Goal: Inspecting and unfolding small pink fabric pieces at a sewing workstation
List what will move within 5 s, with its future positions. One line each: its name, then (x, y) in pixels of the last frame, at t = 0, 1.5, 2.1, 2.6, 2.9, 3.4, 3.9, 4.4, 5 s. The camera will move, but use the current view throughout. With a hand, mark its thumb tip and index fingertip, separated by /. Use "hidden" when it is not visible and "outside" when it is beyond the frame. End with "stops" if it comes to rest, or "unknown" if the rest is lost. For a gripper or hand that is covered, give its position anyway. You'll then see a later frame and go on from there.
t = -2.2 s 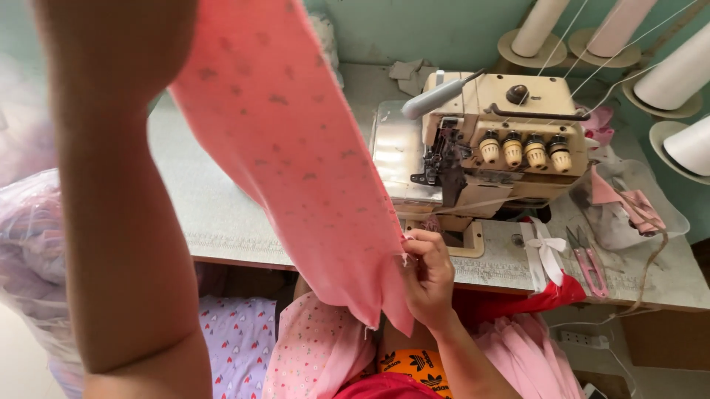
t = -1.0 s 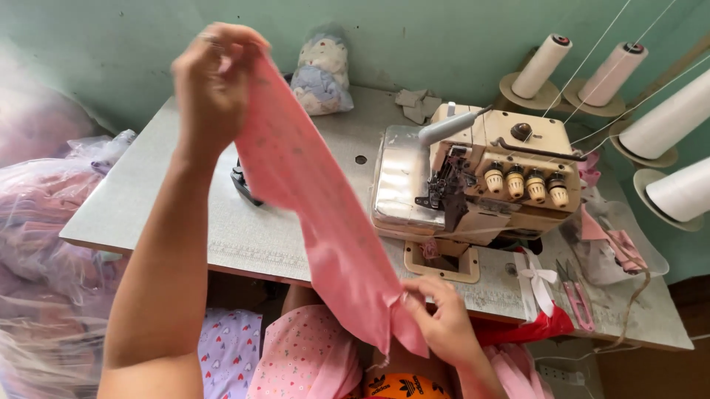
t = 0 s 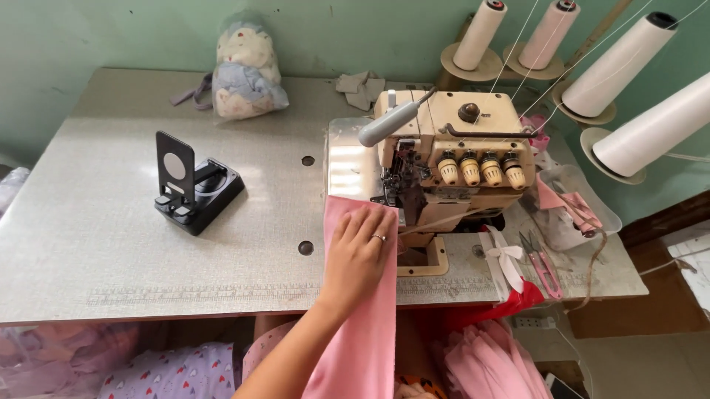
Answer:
pink fabric garment piece: (366, 321) (368, 295) (361, 273) (364, 273) (356, 279) (349, 264) (341, 231) (343, 224) (348, 219)
left hand: (389, 233)/(390, 209) (404, 219)/(378, 180) (402, 216)/(368, 151) (350, 299)/(320, 253) (331, 323)/(326, 290) (322, 314)/(319, 271) (324, 221)/(323, 177) (337, 202)/(300, 140) (338, 252)/(313, 275)
right hand: (456, 368)/(453, 351) outside (384, 387)/(384, 382) outside/(399, 390) (402, 387)/(401, 382) (396, 372)/(391, 368) (397, 284)/(396, 273) (393, 257)/(391, 251) (397, 279)/(403, 275)

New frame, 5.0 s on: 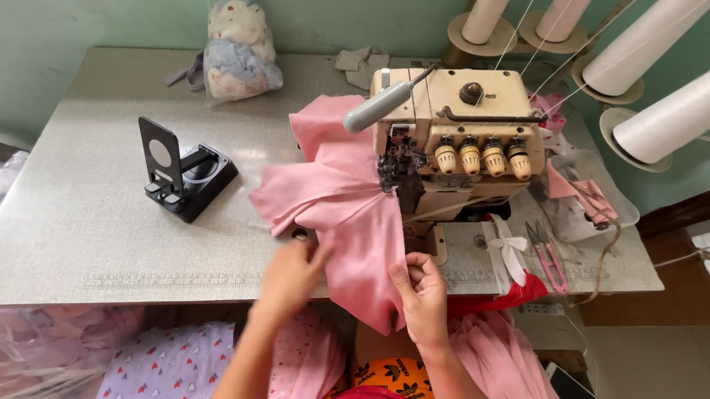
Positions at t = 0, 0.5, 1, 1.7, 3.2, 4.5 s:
left hand: (332, 240)/(307, 261) (288, 260)/(300, 271) (283, 253)/(289, 265) (315, 232)/(335, 225) (327, 186)/(301, 164) (321, 308)/(324, 307)
right hand: (393, 268)/(400, 264) (394, 278)/(394, 264) (407, 288)/(402, 296) (399, 292)/(400, 308) (390, 237)/(397, 234) (391, 359)/(396, 344)

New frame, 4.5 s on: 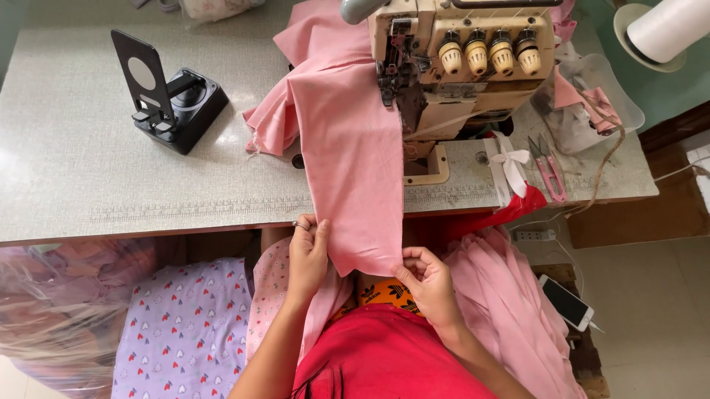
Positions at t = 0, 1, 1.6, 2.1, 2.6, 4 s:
pink fabric garment piece: (344, 122) (348, 123) (347, 124) (346, 124) (347, 128) (308, 53)
left hand: (323, 224)/(325, 223) (349, 238)/(339, 204) (340, 235)/(337, 201) (342, 231)/(338, 198) (337, 225)/(333, 197) (364, 99)/(359, 66)
right hand: (392, 265)/(396, 252) (393, 268)/(406, 249) (395, 259)/(392, 257) (392, 261)/(396, 252) (396, 284)/(392, 273) (383, 125)/(377, 107)

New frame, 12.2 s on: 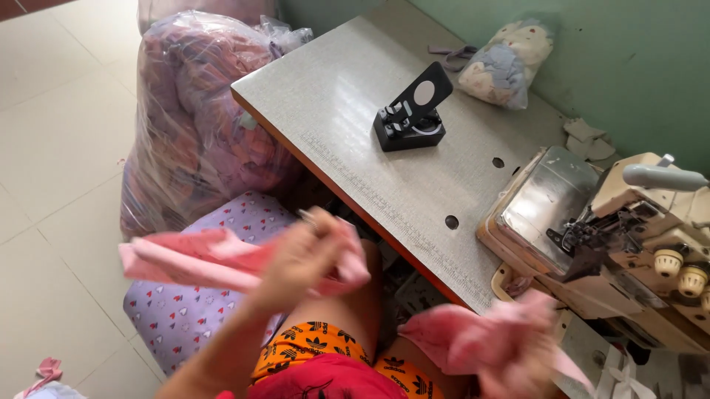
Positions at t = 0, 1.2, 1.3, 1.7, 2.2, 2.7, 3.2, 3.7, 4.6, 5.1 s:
pink patterned fabric piece: (238, 260) (334, 291) (330, 286) (348, 306) (358, 308) (421, 296) (474, 260) (465, 228) (553, 237) (562, 244)
left hand: (338, 236)/(337, 243) (413, 266)/(423, 257) (417, 270)/(426, 268) (429, 269)/(422, 279) (435, 271)/(426, 273) (522, 250)/(504, 248) outside/(709, 156) (701, 54)/(657, 56) outside (526, 54)/(511, 60)
right hand: (538, 305)/(529, 328) (438, 272)/(436, 271) (438, 273)/(437, 269) (435, 276)/(435, 267) (438, 277)/(434, 269) (518, 262)/(518, 250) (581, 213)/(566, 211) (489, 210)/(497, 199) (647, 348)/(639, 343) (671, 350)/(664, 359)

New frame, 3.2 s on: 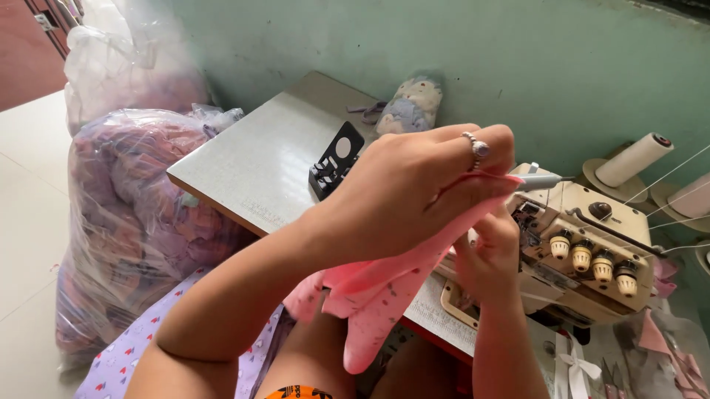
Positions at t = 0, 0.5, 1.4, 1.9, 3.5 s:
pink patterned fabric piece: (383, 283) (372, 258) (430, 250) (447, 254) (568, 327)
left hand: (505, 178)/(469, 179) (467, 115)/(446, 119) (384, 76)/(366, 79) (386, 121)/(376, 127) (447, 174)/(449, 180)
right hand: (466, 227)/(458, 228) (397, 239)/(403, 229) (528, 323)/(526, 321) (546, 320)/(548, 329) outside

